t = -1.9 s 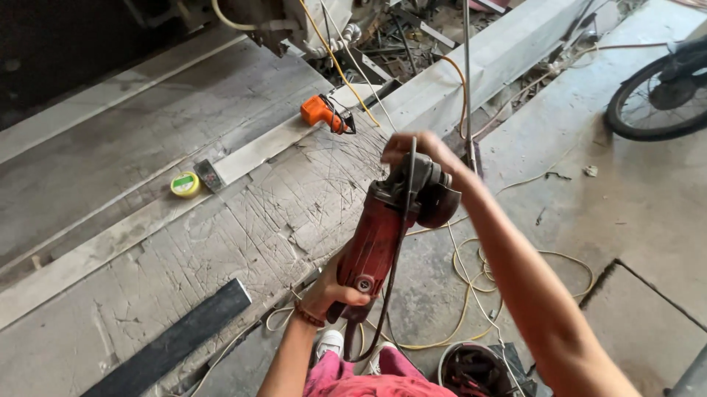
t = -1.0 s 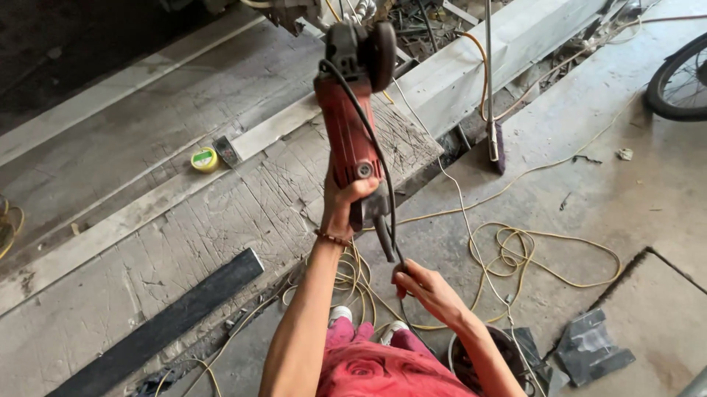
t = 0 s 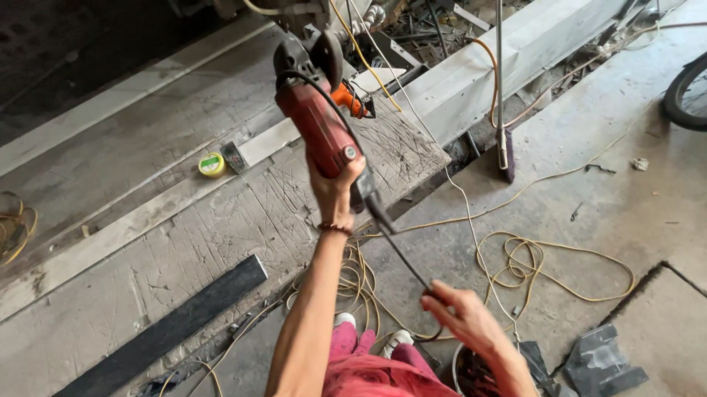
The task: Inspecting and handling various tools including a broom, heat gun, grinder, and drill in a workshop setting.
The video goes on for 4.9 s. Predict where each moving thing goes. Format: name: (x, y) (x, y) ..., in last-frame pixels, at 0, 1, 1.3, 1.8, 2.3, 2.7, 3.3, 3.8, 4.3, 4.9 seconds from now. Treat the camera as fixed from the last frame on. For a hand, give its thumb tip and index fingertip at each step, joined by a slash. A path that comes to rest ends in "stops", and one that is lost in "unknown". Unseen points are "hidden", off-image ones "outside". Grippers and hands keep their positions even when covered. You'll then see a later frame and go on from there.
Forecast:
red angle grinder: (323, 124) (324, 151) (311, 134) (350, 124) (450, 48) (478, 26) (430, 82) (396, 141) (338, 126) (289, 83)
left hand: (358, 163)/(322, 136) (304, 194)/(320, 155) (291, 175)/(307, 146) (331, 165)/(344, 139) (444, 102)/(440, 71) (485, 80)/(467, 43) (434, 120)/(417, 88) (378, 181)/(384, 146) (324, 181)/(334, 146) (300, 115)/(291, 100)
right hand: (426, 300)/(430, 302) (374, 41)/(374, 39) (378, 91)/(375, 94) (402, 118)/(399, 119) (432, 177)/(420, 187) (459, 194)/(453, 205) (501, 125)/(500, 124) (458, 37)/(457, 32) (382, 89)/(379, 94) (342, 198)/(338, 201)

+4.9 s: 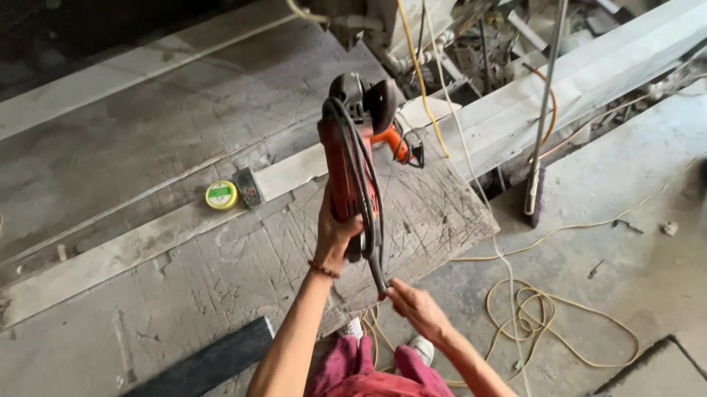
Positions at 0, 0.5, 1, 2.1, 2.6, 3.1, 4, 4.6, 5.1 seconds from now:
red angle grinder: (351, 160) (294, 140) (325, 181) (415, 179) (441, 175) (449, 157) (437, 145) (434, 152) (434, 167)
orange heat gun: (392, 141) (392, 141) (392, 141) (392, 141) (392, 141) (392, 141) (378, 120) stops
left hand: (366, 217)/(347, 175) (319, 182)/(294, 159) (335, 223)/(325, 194) (421, 213)/(404, 191) (429, 207)/(423, 192) (411, 186)/(396, 178) (394, 162)/(392, 161) (392, 166)/(395, 177) (429, 164)/(400, 168)
right hand: (391, 298)/(385, 298) (392, 275)/(387, 268) (334, 247)/(326, 244) (413, 193)/(409, 195) (440, 186)/(440, 180) (447, 174)/(449, 163) (436, 165)/(439, 155) (441, 166)/(434, 155) (463, 165)/(457, 163)

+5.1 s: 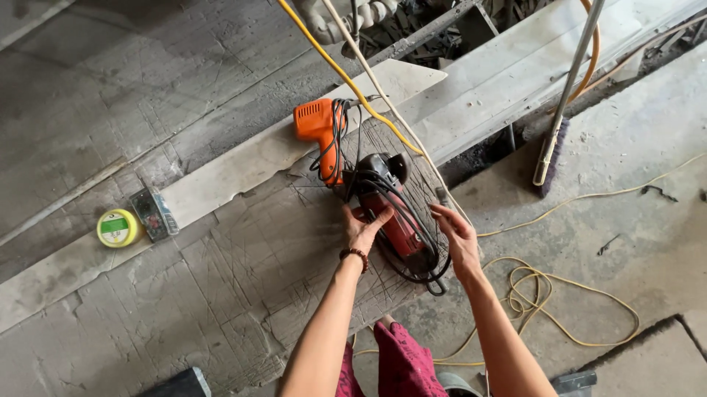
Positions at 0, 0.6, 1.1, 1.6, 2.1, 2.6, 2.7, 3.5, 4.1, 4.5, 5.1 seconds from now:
red angle grinder: (398, 218) (382, 206) (384, 202) (407, 208) (419, 199) (406, 183) (403, 183) (395, 179) stops
left hand: (390, 211)/(357, 198) (377, 208)/(348, 195) (390, 215)/(358, 202) (417, 221)/(377, 199) (402, 200)/(384, 194) (398, 193)/(375, 183) (399, 197)/(375, 185) (378, 239)/(370, 222) outside outside outside
right hand: (438, 216)/(431, 203) (431, 233)/(442, 206) (397, 252)/(420, 218) (429, 228)/(425, 214) (415, 230)/(440, 201) (412, 216)/(436, 178) (412, 217)/(436, 179) (419, 276)/(444, 241) outside outside outside

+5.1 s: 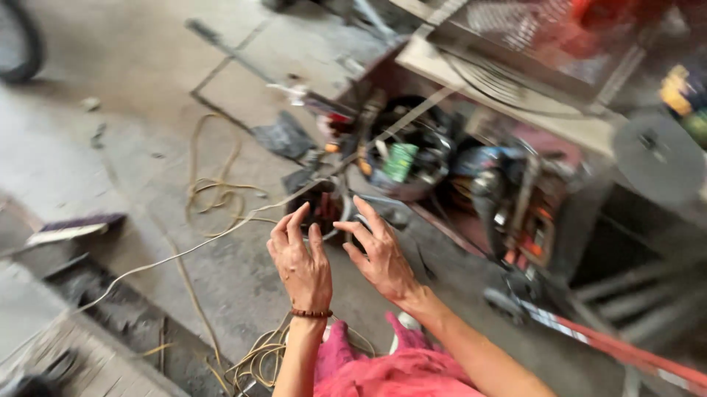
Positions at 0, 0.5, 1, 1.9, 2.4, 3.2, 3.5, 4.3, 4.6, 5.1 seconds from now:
dark gray corded drill: (488, 198) (488, 198) (488, 198) (488, 198) (497, 145) (485, 152) (491, 142) (504, 129) (495, 135) (499, 128)
left hand: (313, 225)/(302, 205) (500, 127)/(505, 108) (573, 141)/(580, 127) (431, 215)/(408, 202) (444, 218)/(423, 215) (443, 224)/(424, 217) (444, 219)/(418, 211) (444, 214)/(419, 204) (439, 220)/(414, 210) (433, 212)/(408, 206)
right hand: (345, 244)/(338, 220) (508, 151)/(516, 127) (572, 178)/(581, 160) (444, 218)/(448, 200) (448, 229)/(454, 218) (451, 241)/(457, 235) (451, 241)/(459, 236) (453, 233)/(463, 230) (453, 234)/(458, 227) (469, 229)/(476, 219)

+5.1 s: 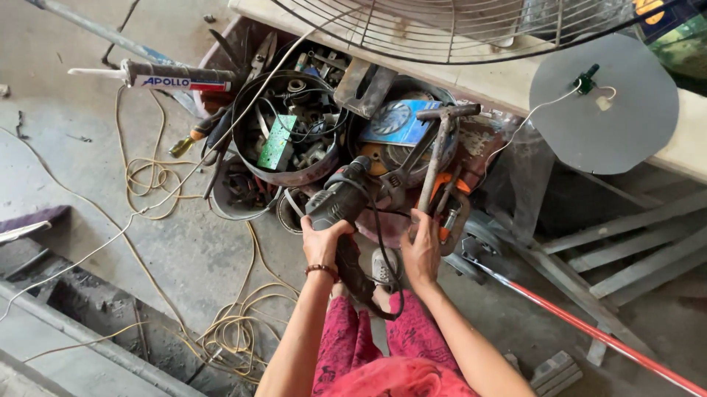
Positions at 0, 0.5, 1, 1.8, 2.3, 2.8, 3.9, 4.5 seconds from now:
dark gray corded drill: (337, 205) (332, 214) (325, 204) (321, 190) (251, 266) (268, 278) (208, 371) outside
left hand: (348, 228)/(319, 216) (338, 230)/(326, 225) (334, 225)/(325, 217) (320, 209)/(305, 196) (254, 282)/(257, 274) (266, 308)/(260, 289) (216, 388)/(217, 369) outside
right hand: (406, 230)/(413, 215) (369, 221)/(370, 222) (329, 259)/(342, 228) (356, 206)/(351, 174) (286, 261)/(279, 243) (351, 222)/(354, 221) (274, 283)/(263, 278) outside/(132, 391)

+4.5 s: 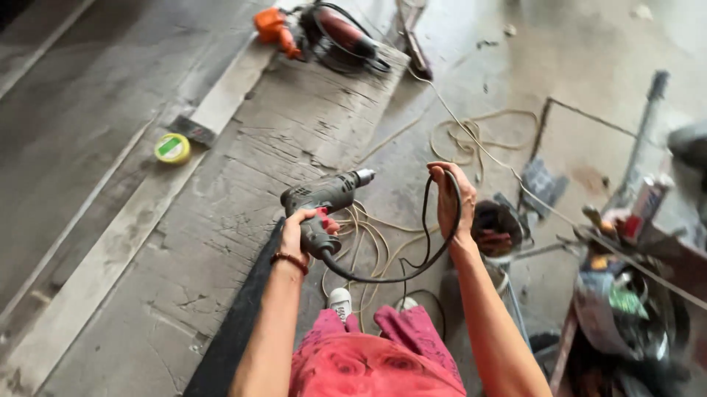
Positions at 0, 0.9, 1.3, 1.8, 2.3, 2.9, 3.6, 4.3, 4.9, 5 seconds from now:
dark gray corded drill: (320, 198) (322, 187) (322, 145) (302, 128) (282, 139) (271, 157) (273, 132) (292, 107) (305, 80) (304, 79)
left hand: (311, 210)/(324, 214) (293, 192)/(310, 193) (304, 139)/(301, 152) (297, 115)/(274, 125) (269, 120)/(265, 132) (229, 147)/(229, 152) (262, 112)/(254, 124) (314, 100)/(292, 90) (322, 82)/(315, 55) (321, 83)/(316, 54)
right hand: (438, 166)/(434, 165) (372, 103)/(380, 120) (368, 125)/(373, 136) (355, 132)/(362, 147) (361, 141)/(363, 142) (361, 154)/(361, 153) (355, 149)/(362, 150) (350, 127)/(360, 129) (361, 123)/(366, 133) (362, 120)/(366, 131)

